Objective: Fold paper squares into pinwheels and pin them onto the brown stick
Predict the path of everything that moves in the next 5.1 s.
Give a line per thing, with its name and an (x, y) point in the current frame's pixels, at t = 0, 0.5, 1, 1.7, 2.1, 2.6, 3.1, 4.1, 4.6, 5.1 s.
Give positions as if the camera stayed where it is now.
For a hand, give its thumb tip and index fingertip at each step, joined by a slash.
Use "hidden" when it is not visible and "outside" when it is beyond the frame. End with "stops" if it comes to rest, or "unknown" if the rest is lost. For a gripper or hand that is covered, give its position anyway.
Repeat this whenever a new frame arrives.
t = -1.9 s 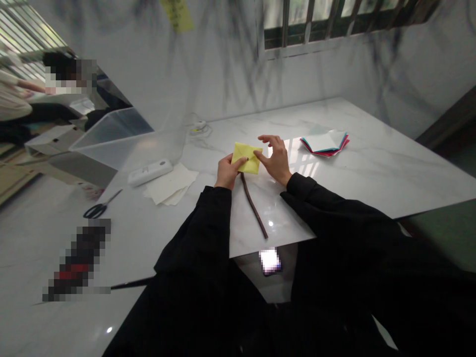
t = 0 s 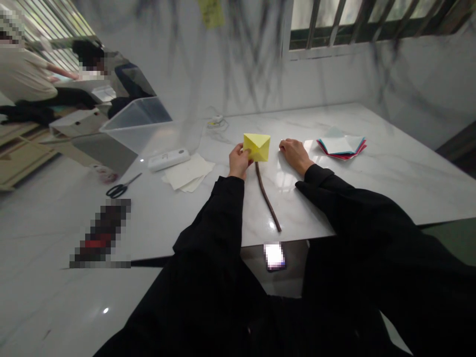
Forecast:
yellow paper square: (257, 147) (258, 147) (269, 145) (274, 143) (271, 142) (280, 146) (266, 142) (269, 150) (264, 152) (265, 155)
left hand: (251, 150)/(249, 145) (252, 151)/(246, 145) (258, 153)/(255, 145) (267, 155)/(259, 151) (256, 142)/(253, 149) (264, 143)/(262, 155) unknown
right hand: (282, 148)/(278, 151) (284, 145)/(280, 146) (272, 152)/(274, 153) (279, 141)/(279, 147) (272, 150)/(273, 151) (272, 151)/(280, 136) (282, 154)/(277, 148) (276, 145)/(272, 141) (272, 157)/(268, 146) (271, 161)/(266, 150)

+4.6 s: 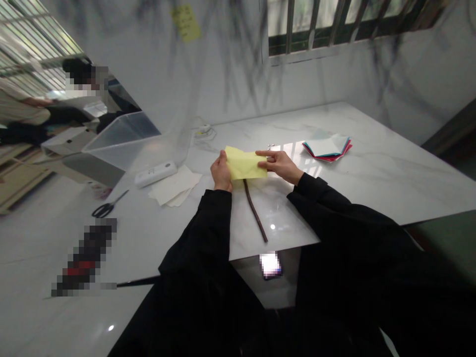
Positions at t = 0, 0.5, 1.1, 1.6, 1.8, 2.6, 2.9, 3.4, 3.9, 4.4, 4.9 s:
yellow paper square: (245, 164) (246, 166) (252, 168) (259, 164) (259, 157) (231, 158) (184, 165) (173, 182) stops
left hand: (224, 148)/(231, 155) (228, 150)/(229, 165) (237, 150)/(231, 167) (248, 156)/(244, 163) (250, 159)/(246, 155) (220, 156)/(215, 146) (185, 175)/(182, 156) (195, 183)/(190, 176) (195, 174)/(188, 168) (237, 156)/(234, 169) (228, 159)/(226, 172)
right hand: (257, 165)/(254, 154) (256, 169)/(252, 157) (264, 151)/(262, 148) (267, 150)/(267, 152) (272, 145)/(271, 148) (268, 148)/(267, 157) (267, 149)/(265, 158) (266, 153)/(264, 159) (266, 153)/(265, 159) (266, 153)/(266, 159) (306, 146)/(310, 141)

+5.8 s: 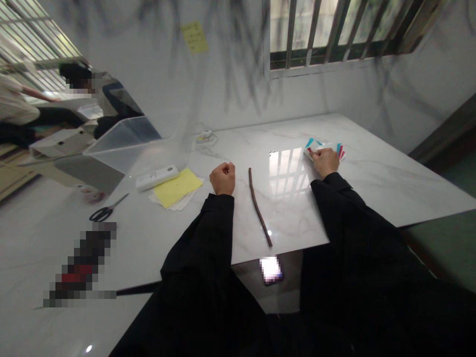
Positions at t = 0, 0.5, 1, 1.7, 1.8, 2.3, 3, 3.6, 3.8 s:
white paper square: (323, 148) (321, 145) (330, 124) (243, 158) (249, 158) (250, 157) (251, 168) (260, 161) (261, 160)
left hand: (230, 163)/(229, 175) (231, 163)/(230, 175) (232, 159)/(234, 165) (243, 166)/(240, 164) (248, 167)/(245, 165) (218, 155)/(240, 157) (251, 170)/(246, 165) (244, 163)/(243, 156) (251, 173)/(251, 160)
right hand: (312, 152)/(314, 156) (310, 152)/(313, 156) (333, 124)/(323, 124) (256, 164)/(261, 156) (257, 164)/(262, 160) (262, 164)/(263, 165) (260, 168)/(261, 173) (261, 162)/(263, 166) (262, 159)/(264, 163)

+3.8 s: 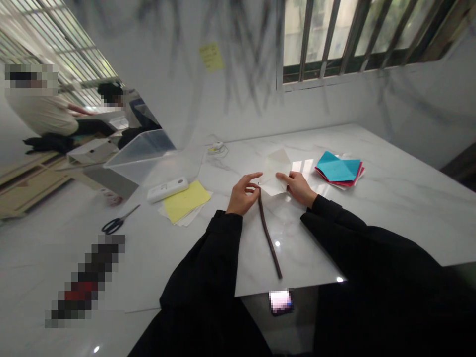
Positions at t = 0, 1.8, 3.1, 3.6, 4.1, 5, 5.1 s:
white paper square: (273, 176) (266, 178) (266, 186) (256, 182) (255, 181) (261, 186) (260, 187)
left hand: (262, 189)/(262, 174) (259, 184)/(252, 174) (267, 186)/(263, 180) (258, 181)/(254, 177) (255, 181)/(252, 177) (260, 185)/(258, 181) (261, 185)/(258, 180)
right hand: (274, 173)/(275, 177) (280, 165)/(272, 177) (267, 189)/(266, 188) (280, 173)/(281, 174) (286, 164)/(287, 164) (285, 177)/(288, 180) (284, 174)/(288, 177)

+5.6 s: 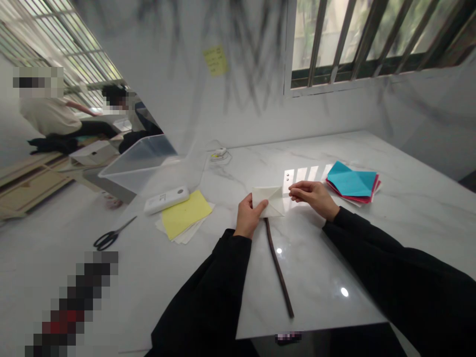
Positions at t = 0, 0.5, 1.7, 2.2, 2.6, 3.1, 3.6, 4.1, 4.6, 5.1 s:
white paper square: (269, 201) (273, 202) (275, 200) (276, 200) (275, 199) (276, 199) (276, 198) (277, 199) (278, 200) (282, 197)
left hand: (270, 200)/(265, 194) (276, 200)/(273, 196) (276, 198)/(277, 196) (277, 198)/(278, 195) (278, 198)/(277, 195) (278, 198)/(277, 194) (280, 198)/(278, 194) (281, 198)/(277, 195) (281, 199)/(278, 198) (271, 192)/(273, 196)
right hand: (290, 190)/(290, 191) (281, 202)/(280, 201) (279, 202)/(280, 202) (278, 201)/(280, 201) (279, 200)/(279, 202) (279, 200)/(279, 201) (280, 198)/(282, 200) (280, 199)/(285, 184) (279, 200)/(281, 195) (282, 200)/(279, 195)

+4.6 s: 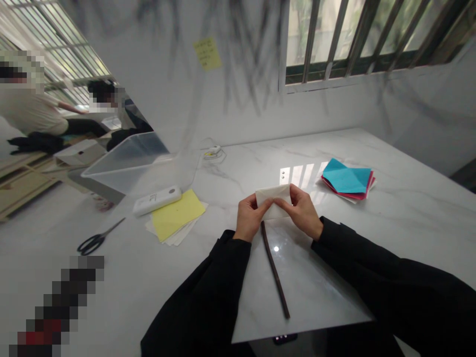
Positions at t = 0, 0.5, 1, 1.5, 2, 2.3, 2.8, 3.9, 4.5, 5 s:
white paper square: (273, 199) (277, 196) (283, 192) (285, 201) (287, 199) (288, 200) (288, 201) (282, 188) (265, 173) (268, 179)
brown stick: (274, 270) (274, 270) (247, 250) (250, 247) (250, 245) (250, 246) (250, 248) (245, 243) (238, 233) (239, 236)
left hand: (276, 198)/(273, 197) (266, 191)/(268, 195) (261, 204)/(260, 194) (273, 205)/(268, 196) (276, 207)/(273, 201) (276, 207)/(275, 203) (276, 208)/(275, 204) (269, 214)/(269, 203) (255, 199)/(253, 192) (257, 204)/(255, 196)
right hand: (274, 198)/(276, 194) (277, 199)/(274, 194) (285, 193)/(282, 189) (281, 199)/(280, 201) (283, 197)/(283, 199) (283, 197)/(283, 199) (283, 198)/(282, 199) (288, 186)/(286, 177) (290, 214)/(282, 222) (282, 203)/(274, 200)

